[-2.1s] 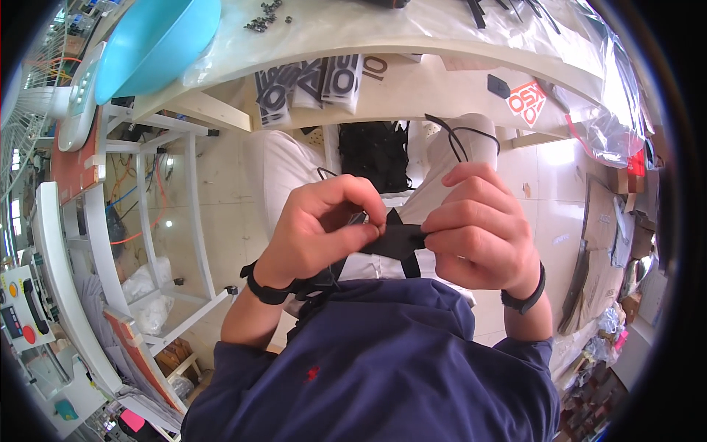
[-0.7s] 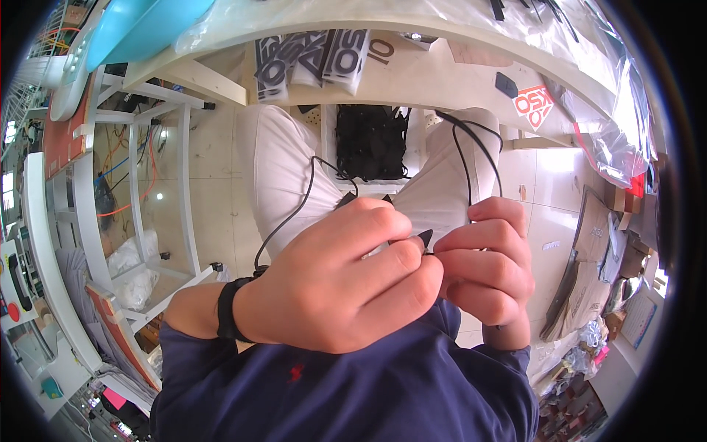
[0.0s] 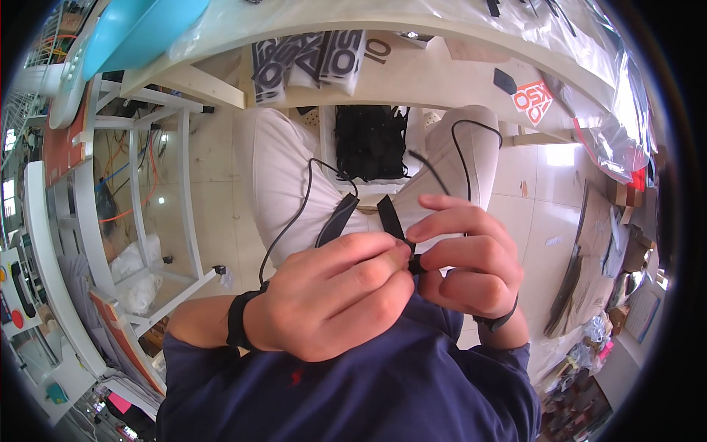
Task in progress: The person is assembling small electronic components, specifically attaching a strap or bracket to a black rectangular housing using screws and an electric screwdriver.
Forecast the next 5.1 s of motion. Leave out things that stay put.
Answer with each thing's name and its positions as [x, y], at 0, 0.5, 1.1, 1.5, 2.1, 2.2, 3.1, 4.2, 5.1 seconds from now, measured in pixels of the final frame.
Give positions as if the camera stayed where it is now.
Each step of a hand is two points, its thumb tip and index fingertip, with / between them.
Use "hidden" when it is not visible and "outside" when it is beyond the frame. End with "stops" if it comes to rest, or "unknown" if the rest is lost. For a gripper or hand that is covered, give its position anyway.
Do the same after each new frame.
black rectangular tag: [415, 265] [412, 268] [376, 273] [353, 276] [406, 295] [404, 297] [348, 256] [322, 227] [305, 193]
black strap: [433, 173] [430, 199] [422, 216] [416, 227] [419, 177] [421, 174] [404, 176] [304, 139] [252, 111]
left hand: [389, 270]/[396, 272] [384, 273]/[400, 270] [379, 268]/[400, 258] [372, 253]/[379, 238] [396, 263]/[390, 258] [395, 264]/[389, 258] [371, 244]/[362, 227] [312, 185]/[301, 161] [283, 151]/[276, 142]
right hand: [416, 277]/[436, 277] [411, 281]/[433, 279] [404, 274]/[408, 274] [399, 249]/[404, 245] [409, 253]/[425, 257] [409, 253]/[425, 256] [395, 240]/[410, 218] [315, 36]/[302, 31] [311, 151]/[292, 136]

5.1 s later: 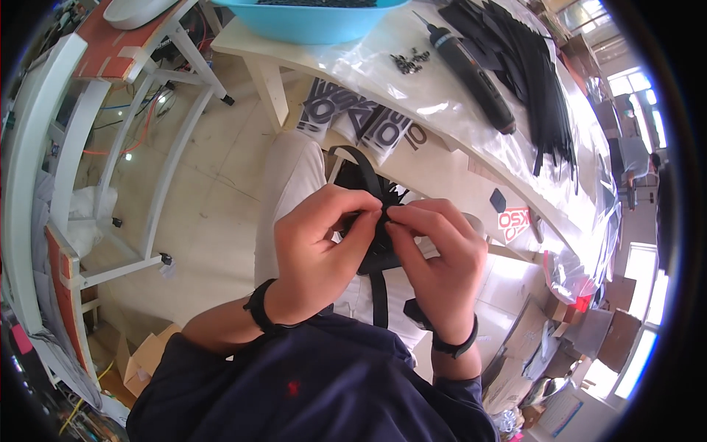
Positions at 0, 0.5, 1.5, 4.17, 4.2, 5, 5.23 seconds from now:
electric screwdriver: [472, 77] [472, 77] [472, 77] [472, 68] [468, 65] [412, 285] [412, 287]
black rectangular tag: [378, 254] [392, 260] [374, 259] [366, 264] [359, 267] [338, 280] [340, 279]
black strap: [365, 166] [394, 183] [404, 186] [411, 169] [407, 168] [410, 182] [407, 191]
left hand: [371, 212]/[372, 203] [388, 223]/[390, 205] [384, 238]/[388, 218] [330, 205]/[351, 184] [323, 207]/[347, 187] [329, 218]/[352, 205] [334, 221]/[356, 208]
right hand: [397, 224]/[399, 211] [406, 232]/[414, 220] [398, 243]/[414, 236] [462, 79]/[479, 81] [461, 80]/[477, 80] [414, 313]/[418, 274] [416, 315]/[419, 273]

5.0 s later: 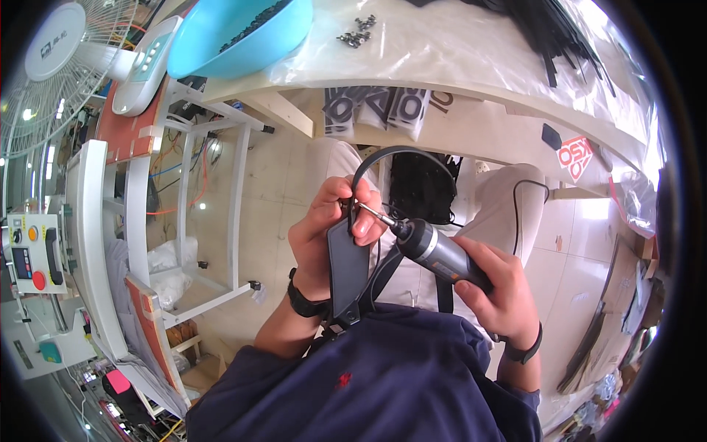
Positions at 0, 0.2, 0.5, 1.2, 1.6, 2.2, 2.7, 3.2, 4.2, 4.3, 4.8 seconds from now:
electric screwdriver: [444, 256] [446, 259] [443, 258] [444, 253] [442, 251] [439, 250] [441, 250] [438, 249] [427, 254] stops
black rectangular tag: [348, 265] [351, 264] [350, 267] [356, 260] [357, 258] [358, 258] [361, 257] [361, 255] [348, 255] [348, 255] [355, 253]
black strap: [395, 149] [398, 159] [396, 150] [391, 146] [387, 146] [387, 148] [386, 148] [371, 143] [373, 140] [371, 144] [378, 137]
left hand: [327, 209]/[340, 191] [334, 210]/[348, 192] [335, 212]/[349, 194] [339, 209]/[352, 191] [340, 205]/[352, 189] [341, 204]/[351, 192] [344, 201]/[356, 188] [349, 198]/[360, 188] [333, 200]/[345, 191] [330, 201]/[343, 191] [332, 187]/[347, 185]
right hand: [459, 288]/[455, 243] [463, 289]/[455, 242] [462, 290]/[454, 241] [465, 287]/[459, 233] [463, 286]/[456, 230] [460, 284]/[454, 231] [462, 283]/[454, 231] [459, 282]/[454, 228] [443, 288]/[443, 233] [441, 286]/[441, 231] [438, 283]/[441, 231]

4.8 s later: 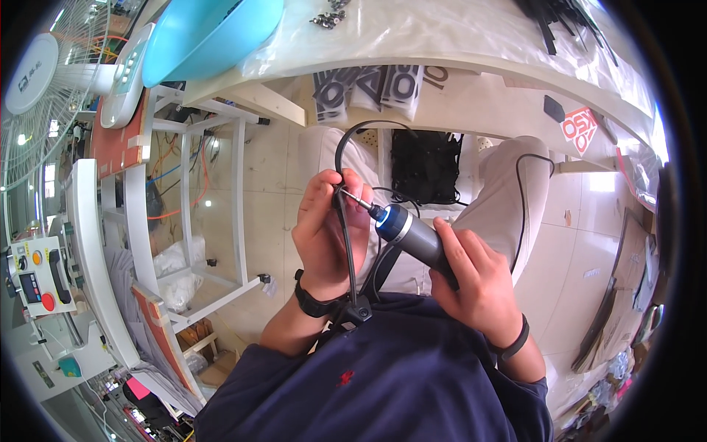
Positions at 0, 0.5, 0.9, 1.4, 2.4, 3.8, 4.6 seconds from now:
electric screwdriver: [422, 241] [464, 222] [522, 151] outside outside stops
black rectangular tag: [348, 249] [391, 210] hidden hidden hidden hidden hidden
black strap: [362, 124] [398, 147] hidden hidden hidden hidden hidden
black strap: hidden hidden hidden hidden hidden [501, 109] [438, 127]
left hand: [319, 182]/[333, 177] [378, 168]/[387, 160] [413, 136]/[423, 138] [341, 16]/[343, 8] [401, 50]/[398, 44] [490, 87]/[522, 116] [432, 152]/[451, 154]
right hand: [442, 272]/[440, 219] [471, 256]/[477, 207] [532, 203]/[541, 141] [449, 12]/outside [557, 39]/[559, 40] [514, 228]/[508, 216] outside

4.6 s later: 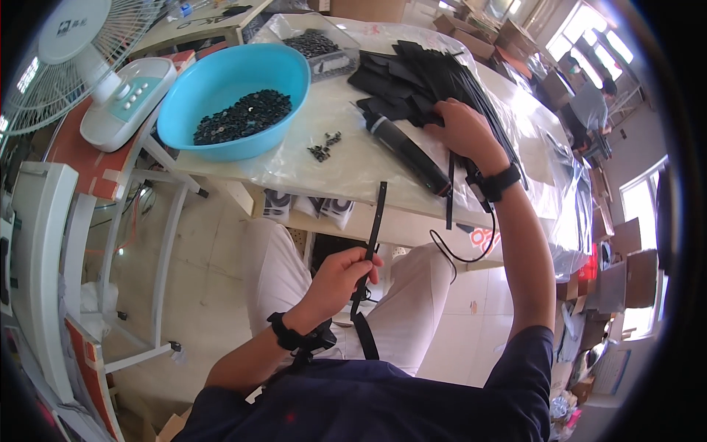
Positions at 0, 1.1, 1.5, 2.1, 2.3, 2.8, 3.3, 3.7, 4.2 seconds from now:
black strap: [372, 243] [414, 239] [407, 254] [384, 259] [386, 268] [372, 266] [374, 288] [376, 297] [376, 309]
black rectangular tag: [426, 117] [486, 181] [466, 203] [444, 234] [433, 240] [427, 251] [416, 284] [411, 338] [429, 291]
left hand: [366, 261]/[379, 264] [397, 256]/[404, 271] [389, 270]/[390, 282] [363, 271]/[363, 291] [365, 283]/[361, 297] [346, 280]/[343, 289] [355, 295]/[359, 302] [363, 317]/[388, 308] [357, 314]/[374, 305]
right hand: [432, 125]/[440, 117] [474, 208]/[476, 199] [456, 231]/[461, 225] [436, 258]/[448, 248] [427, 261]/[437, 251] [424, 268]/[435, 261] [406, 288]/[419, 278] [387, 329]/[407, 301] [408, 295]/[406, 288]

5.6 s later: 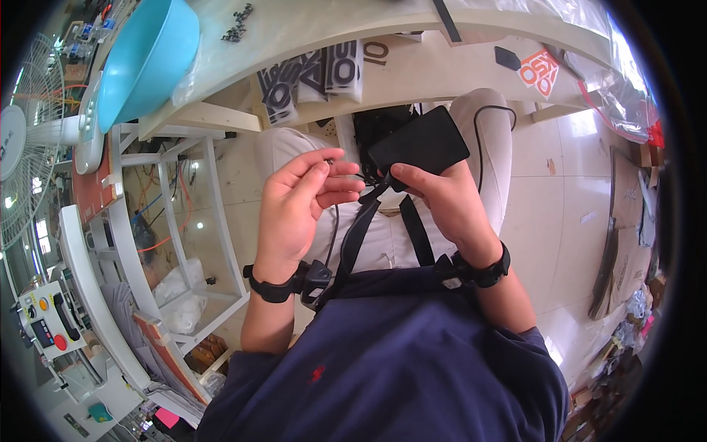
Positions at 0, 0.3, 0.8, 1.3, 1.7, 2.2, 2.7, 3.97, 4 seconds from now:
black strap: [373, 193] [378, 198] [388, 194] [395, 182] [420, 167] [405, 167] [402, 173] [388, 163] [388, 163]
black rectangular tag: [420, 147] [436, 154] [449, 150] [454, 149] [467, 139] [475, 145] [468, 162] [449, 147] [449, 147]
small screw: hidden hidden hidden hidden hidden [388, 146] [394, 156] [382, 161] [381, 161]
left hand: [321, 166]/[340, 153] [320, 162]/[332, 146] [223, 51]/[225, 44] [241, 30]/[236, 31] [230, 26]/[233, 16] [381, 143]/[380, 131] [383, 163]/[380, 149] [373, 164]/[375, 164] [372, 164]/[374, 163]
right hand: [396, 168]/[397, 158] [409, 170]/[404, 157] [422, 164]/[416, 153] [423, 163]/[423, 152] [436, 148]/[433, 135] [431, 148]/[433, 134] [419, 173]/[426, 152] [403, 158]/[406, 152] [403, 157]/[405, 153]

